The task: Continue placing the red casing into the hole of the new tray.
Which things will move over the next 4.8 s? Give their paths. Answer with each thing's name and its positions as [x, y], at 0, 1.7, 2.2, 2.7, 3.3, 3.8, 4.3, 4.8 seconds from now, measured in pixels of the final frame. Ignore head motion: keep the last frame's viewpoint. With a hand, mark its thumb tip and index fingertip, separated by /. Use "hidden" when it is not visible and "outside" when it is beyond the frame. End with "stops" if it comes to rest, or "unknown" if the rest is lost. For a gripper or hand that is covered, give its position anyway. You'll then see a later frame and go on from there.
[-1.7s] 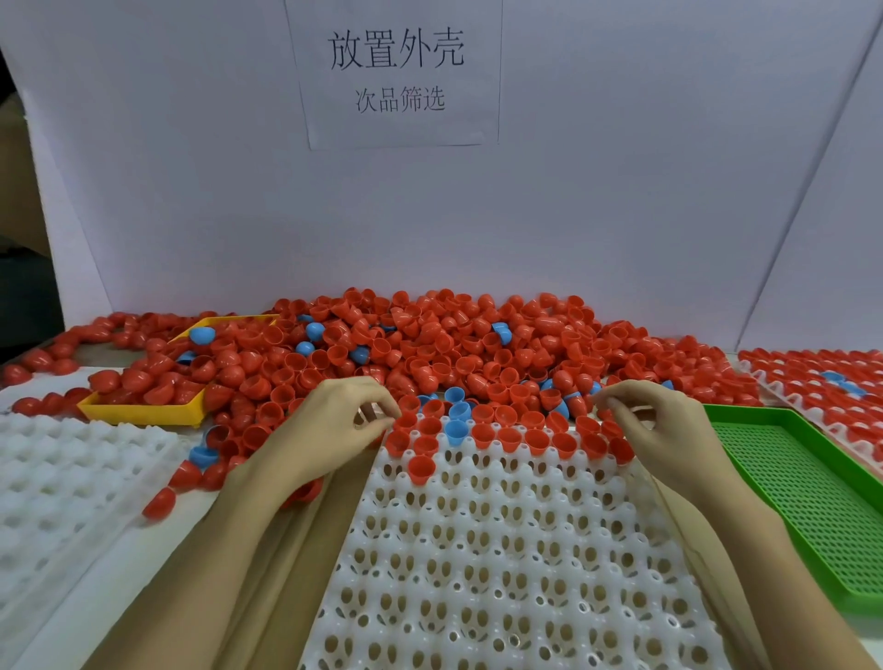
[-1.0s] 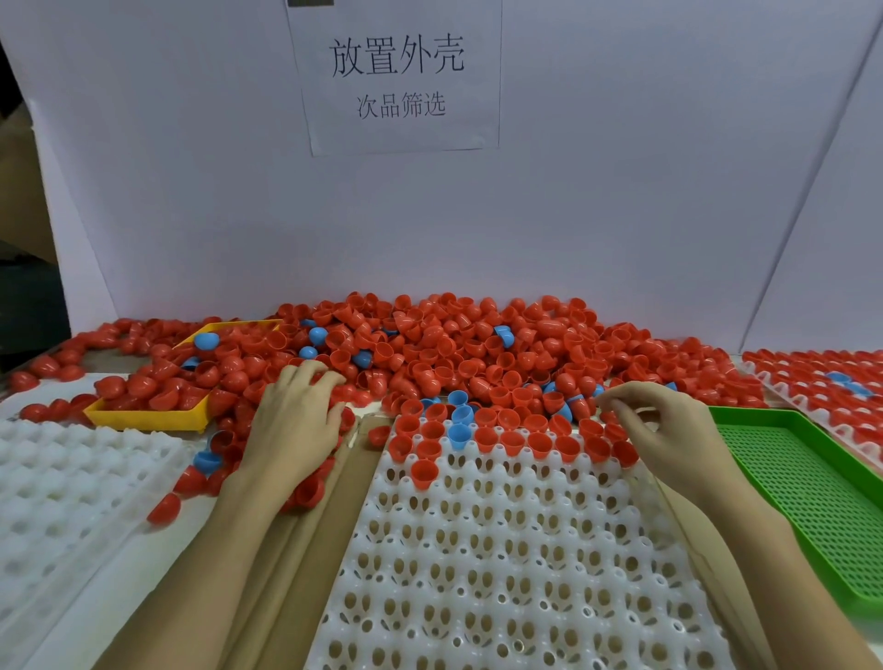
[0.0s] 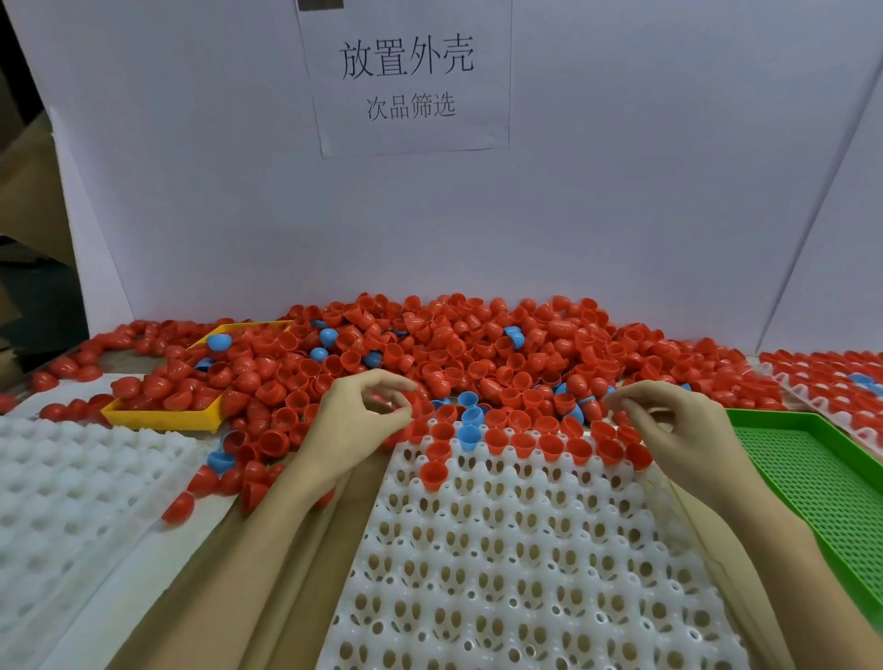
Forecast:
red plastic casing: hidden [494, 540] [497, 545] [402, 468] stops
right hand: [622, 403]/[605, 398] [623, 431]/[576, 392] [659, 424]/[627, 375] [600, 381]/[593, 388] [639, 374]/[612, 385] [628, 385]/[612, 386] [627, 386]/[607, 390] [534, 437]/[520, 409]

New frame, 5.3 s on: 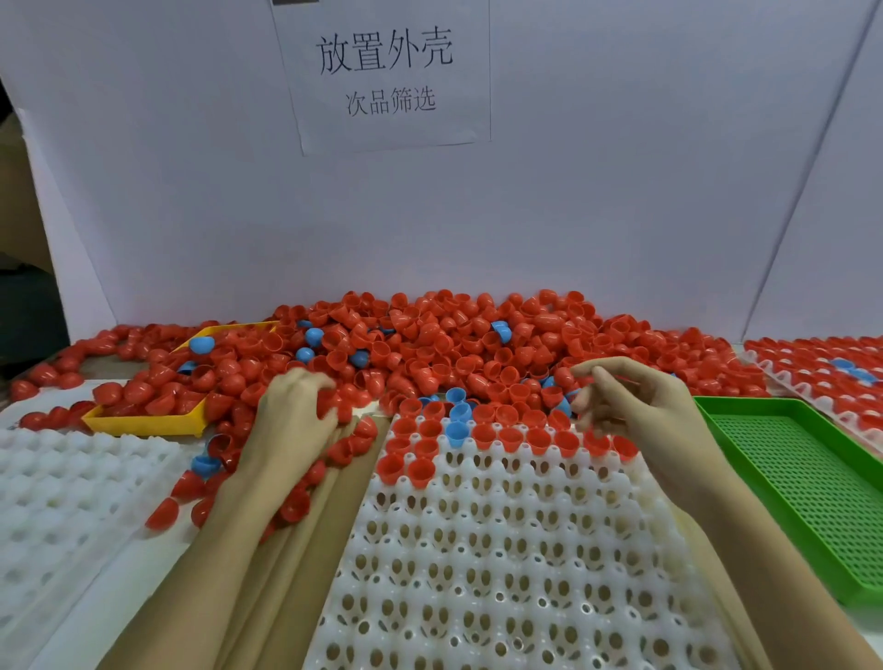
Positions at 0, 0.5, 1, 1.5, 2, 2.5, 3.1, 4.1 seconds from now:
red plastic casing: hidden hidden [415, 358] [339, 368] [352, 328] [470, 411] [458, 419] [448, 465]
left hand: [334, 410]/[331, 388] [441, 370]/[441, 348] [428, 365]/[425, 350] [358, 368]/[361, 347] [387, 328]/[378, 308] [512, 415]/[513, 399] [464, 399]/[473, 409] [455, 456]/[441, 452]
right hand: [596, 373]/[570, 375] [617, 383]/[592, 385] [616, 384]/[591, 387] [616, 383]/[591, 388] [606, 384]/[583, 388] [516, 437]/[513, 403] [613, 379]/[614, 342] [626, 385]/[607, 372]

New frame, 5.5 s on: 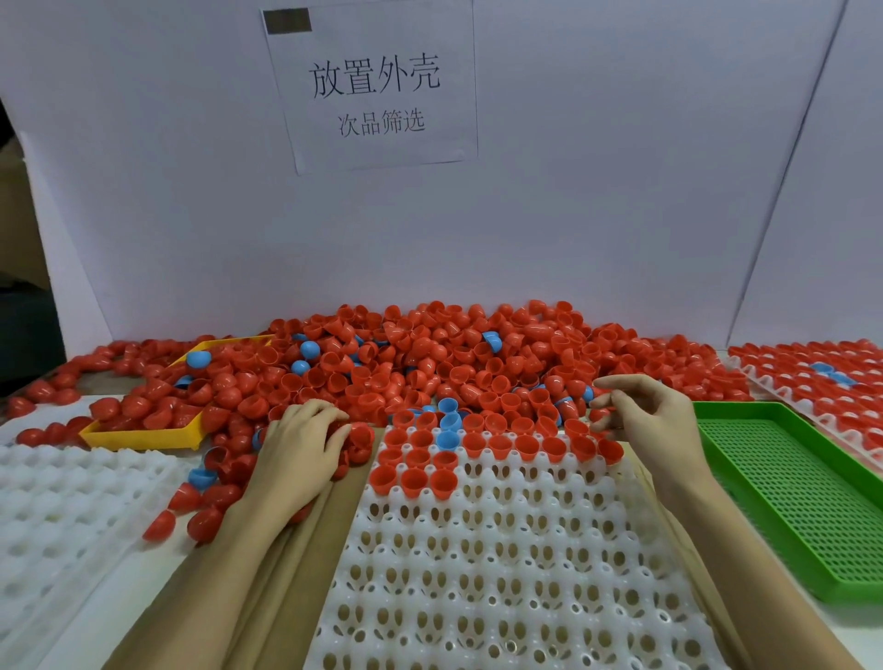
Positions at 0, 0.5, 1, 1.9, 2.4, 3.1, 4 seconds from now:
red plastic casing: hidden hidden [332, 412] [490, 443] [487, 436] hidden hidden
left hand: [344, 423]/[345, 414] [325, 442]/[330, 430] [330, 421]/[333, 406] [491, 455]/[487, 425] [492, 449]/[496, 416] [330, 424]/[332, 398] [379, 423]/[379, 418]
right hand: [618, 398]/[596, 386] [617, 397]/[594, 386] [617, 397]/[594, 385] [509, 442]/[507, 433] [513, 443]/[503, 435] [627, 413]/[596, 396] [614, 399]/[610, 384]

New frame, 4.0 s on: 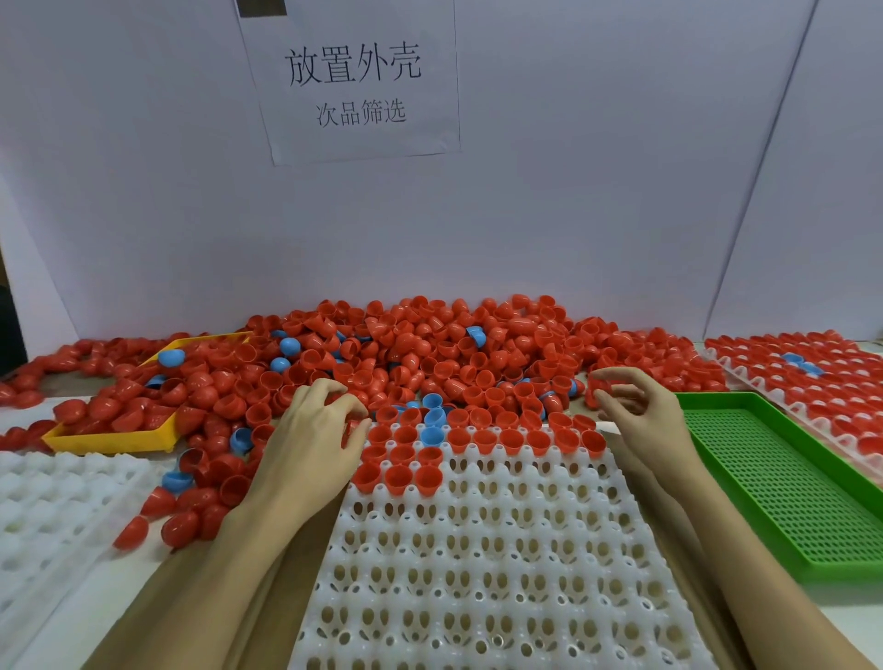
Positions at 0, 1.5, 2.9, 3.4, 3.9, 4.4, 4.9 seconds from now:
red plastic casing: hidden [477, 431] [456, 480] stops
red plastic casing: hidden hidden hidden hidden [516, 372] [473, 433] [437, 449]
left hand: [362, 420]/[362, 415] [457, 422]/[482, 405] [464, 472]/[471, 466] [429, 446]/[429, 443] [433, 431]/[435, 429] [470, 425]/[470, 401] [470, 443]/[449, 452]
right hand: [596, 392]/[593, 377] [543, 436]/[504, 441] [610, 411]/[570, 403] [571, 401]/[526, 406] [564, 392]/[520, 373] [525, 430]/[484, 429] [578, 405]/[541, 389]

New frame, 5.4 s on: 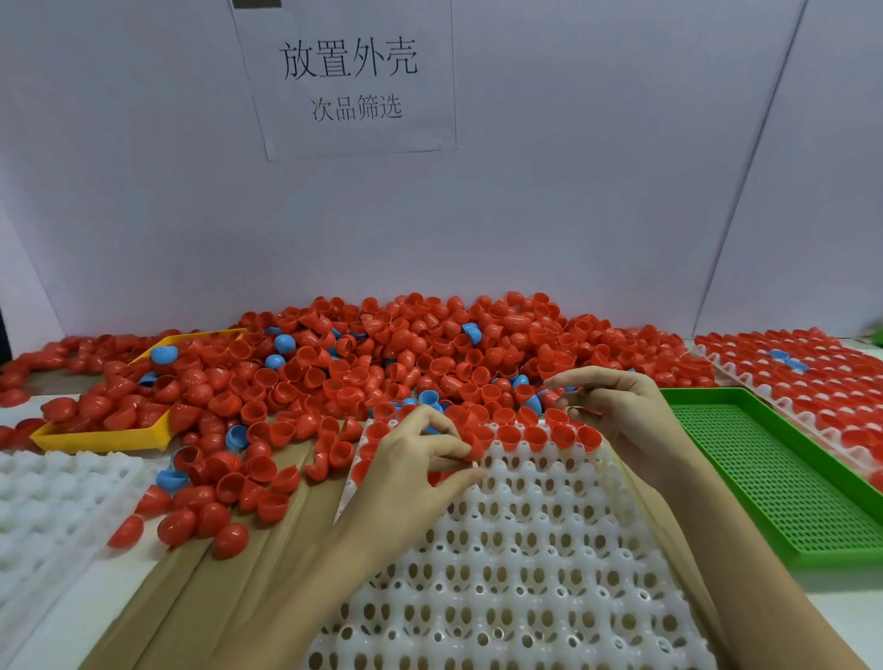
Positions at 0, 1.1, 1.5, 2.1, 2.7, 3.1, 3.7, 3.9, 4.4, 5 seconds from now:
red plastic casing: [469, 453] [486, 481] stops
red plastic casing: hidden hidden hidden [492, 390] [477, 400] [473, 431] [520, 448] [516, 480] stops
left hand: [485, 469]/[479, 450] [391, 415]/[389, 394] [383, 416]/[389, 405] [387, 414]/[384, 386] [466, 430]/[472, 365] [454, 424]/[459, 389] [427, 406]/[429, 387] [385, 401]/[391, 397] [339, 421]/[350, 395] [327, 426]/[333, 423]
right hand: [583, 403]/[552, 387] [595, 406]/[567, 388] [534, 398]/[485, 390] [544, 391]/[489, 383] [543, 413]/[498, 401] [504, 413]/[485, 396] [523, 439]/[513, 434] [520, 463]/[516, 465] [508, 464]/[508, 463] [609, 384]/[591, 376]

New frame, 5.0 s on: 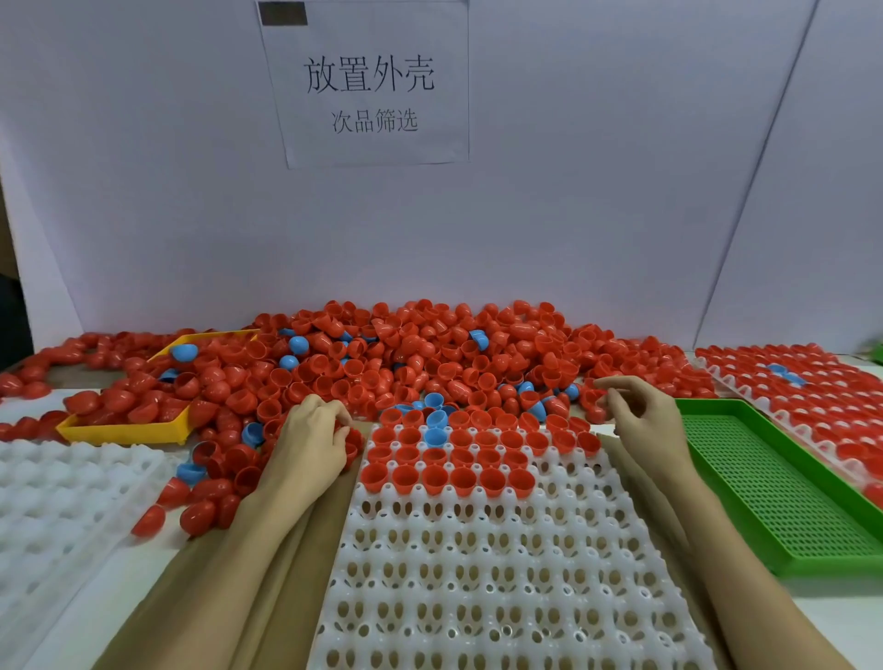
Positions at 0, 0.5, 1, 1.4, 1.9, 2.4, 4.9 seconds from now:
red plastic casing: hidden [580, 397] [546, 378] [514, 414] [508, 444] [551, 472] [551, 485]
left hand: [340, 426]/[345, 423] [349, 418]/[350, 403] [358, 406]/[360, 396] [505, 445]/[495, 382] [495, 452]/[497, 428] [410, 404]/[420, 392] unknown
right hand: [612, 392]/[596, 385] [576, 407]/[566, 401] [572, 391]/[557, 385] [533, 422]/[532, 420] [510, 429]/[498, 418] [548, 462]/[539, 449] unknown

